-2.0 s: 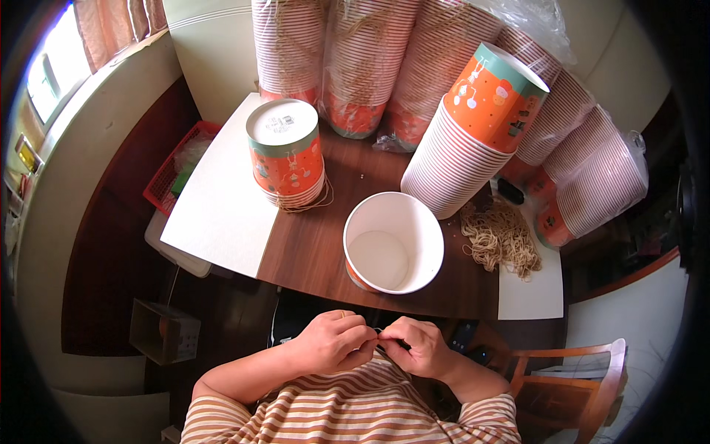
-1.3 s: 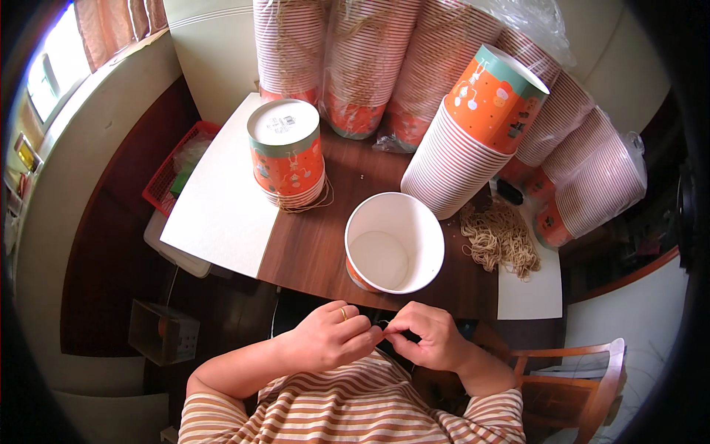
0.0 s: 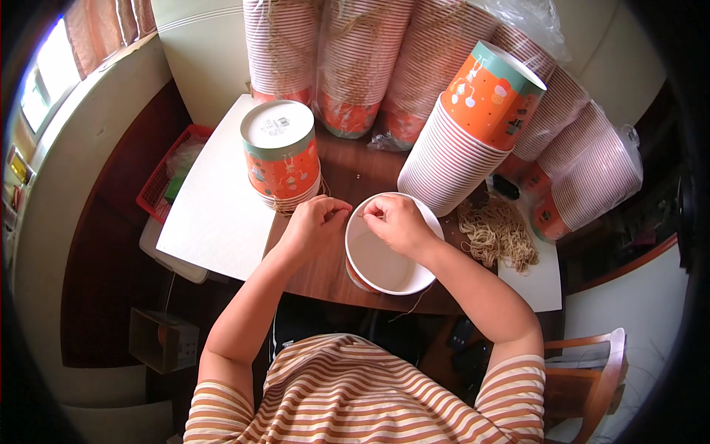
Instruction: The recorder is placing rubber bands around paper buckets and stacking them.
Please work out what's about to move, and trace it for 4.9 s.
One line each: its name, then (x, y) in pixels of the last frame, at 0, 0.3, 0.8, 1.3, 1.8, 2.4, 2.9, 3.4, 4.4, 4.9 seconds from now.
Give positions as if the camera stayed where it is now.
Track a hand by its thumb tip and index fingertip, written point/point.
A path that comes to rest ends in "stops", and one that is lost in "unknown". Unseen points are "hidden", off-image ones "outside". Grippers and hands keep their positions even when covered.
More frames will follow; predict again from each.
orange paper bucket with white interior: (389, 252) (389, 252) (389, 252) (389, 252) (389, 252) (389, 252) (389, 252) (389, 252) (407, 230) (405, 231)
length of tan twine: (415, 303) (415, 303) (416, 303) (416, 301) (417, 302) (370, 222) (374, 231) (350, 226) (362, 238) (372, 238)
left hand: (342, 215)/(345, 208) (343, 214)/(347, 208) (344, 214)/(350, 206) (347, 216)/(353, 208) (348, 217)/(354, 210) (334, 221)/(338, 227) (323, 238)/(327, 244) (313, 231)/(317, 235) (344, 258)/(342, 255) (345, 252)/(342, 233)
right hand: (368, 215)/(370, 215) (369, 214)/(371, 215) (366, 214)/(368, 216) (367, 213)/(369, 217) (365, 214)/(366, 217) (386, 220)/(385, 210) (407, 249)/(401, 242) (360, 272)/(373, 243) (392, 272)/(394, 268) (397, 274)/(395, 264)

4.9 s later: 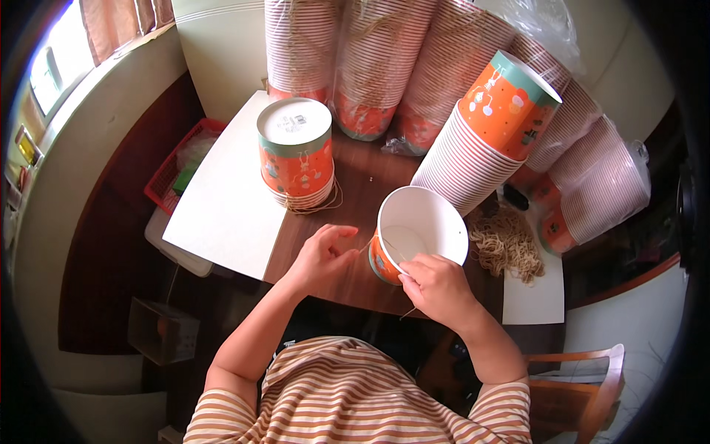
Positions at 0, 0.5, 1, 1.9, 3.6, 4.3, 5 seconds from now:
orange paper bucket with white interior: (419, 235) (423, 231) (404, 225) (395, 225) (406, 234) stops
length of tan twine: (383, 241) (376, 244) (375, 269) (383, 275) (406, 273) (413, 256) (408, 254)
left hand: (354, 254)/(352, 235) (365, 254)/(364, 256) (360, 285)/(362, 290) (365, 281)/(367, 283) (370, 261)/(365, 229) (370, 280)/(369, 251) (362, 272)/(369, 254)
right hand: (406, 279)/(404, 269) (413, 276)/(411, 267) (414, 271)/(422, 252) (378, 307)/(375, 301) (428, 269)/(423, 270) (430, 251)/(423, 252) (430, 257)/(423, 255)

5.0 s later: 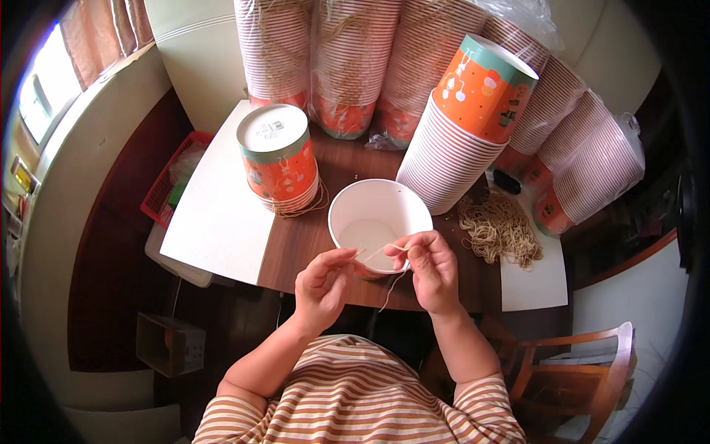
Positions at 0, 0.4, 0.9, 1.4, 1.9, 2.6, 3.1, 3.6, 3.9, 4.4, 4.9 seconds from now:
orange paper bucket with white interior: (378, 228) (378, 228) (378, 228) (378, 228) (378, 228) (380, 225) (363, 219) stops
length of tan twine: (390, 248) (367, 276) (360, 272) (360, 268) (358, 266) (355, 272) stops
left hand: (348, 269)/(352, 250) (345, 268)/(350, 254) (347, 276)/(349, 260) (347, 276)/(350, 260) (351, 283)/(349, 264) (348, 280)/(344, 265) (346, 279)/(340, 268) (350, 279)/(341, 266) (347, 285)/(340, 276) (343, 282)/(347, 272) (341, 284)/(338, 276)
right hand: (412, 248)/(406, 247) (376, 287)/(378, 283) (350, 310)/(351, 305) (372, 266)/(366, 256) (368, 270)/(369, 266) (370, 284)/(372, 279) (358, 272)/(355, 269) (359, 272)/(350, 268) (360, 271)/(349, 271) (358, 272)/(350, 268) (362, 266)/(347, 265)

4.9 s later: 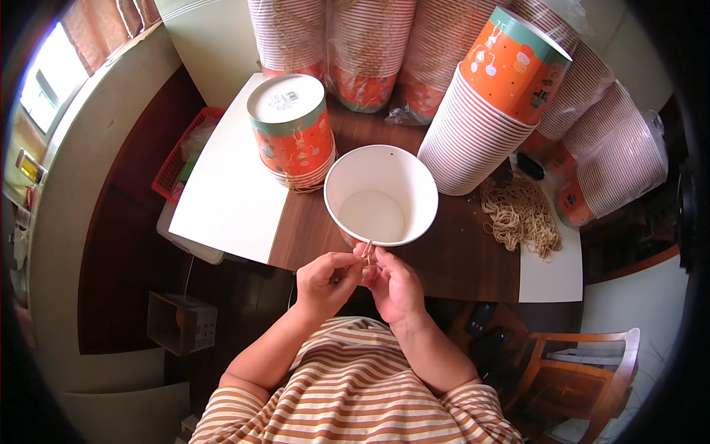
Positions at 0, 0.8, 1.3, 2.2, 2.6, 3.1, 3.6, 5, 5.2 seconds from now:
right hand: (380, 248)/(364, 246) (378, 251)/(370, 249) (377, 250)/(371, 248) (371, 256)/(365, 253) (373, 254)/(368, 255) (372, 254)/(367, 255) (377, 250)/(370, 251) (372, 256)/(366, 256) (363, 263)/(361, 263)

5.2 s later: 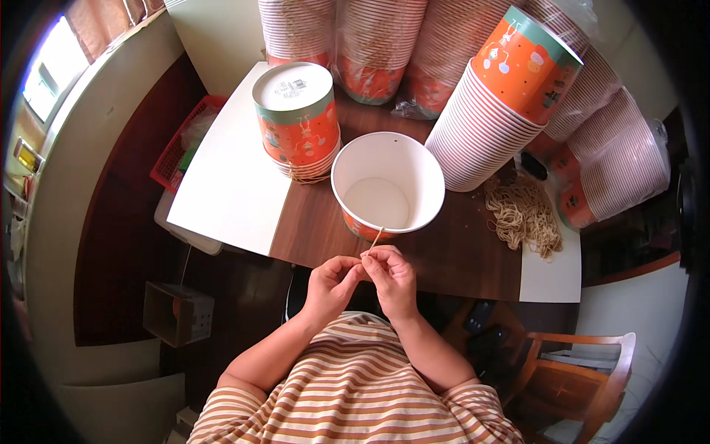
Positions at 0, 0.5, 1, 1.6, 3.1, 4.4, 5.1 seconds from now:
length of tan twine: (374, 243) (375, 244) (371, 259) (374, 258) (382, 251) (379, 252) (386, 259)
left hand: (361, 266)/(362, 265) (362, 267)/(362, 268) (363, 281)/(362, 283) (365, 283)/(363, 286) (371, 286)/(370, 287) (371, 286)/(369, 287) (364, 299)/(365, 297)
right hand: (368, 257)/(365, 257) (373, 250)/(370, 248) (379, 242)/(373, 238) (383, 233)/(379, 235) (400, 223)/(405, 205) (393, 224)/(394, 210) (420, 222)/(419, 215)

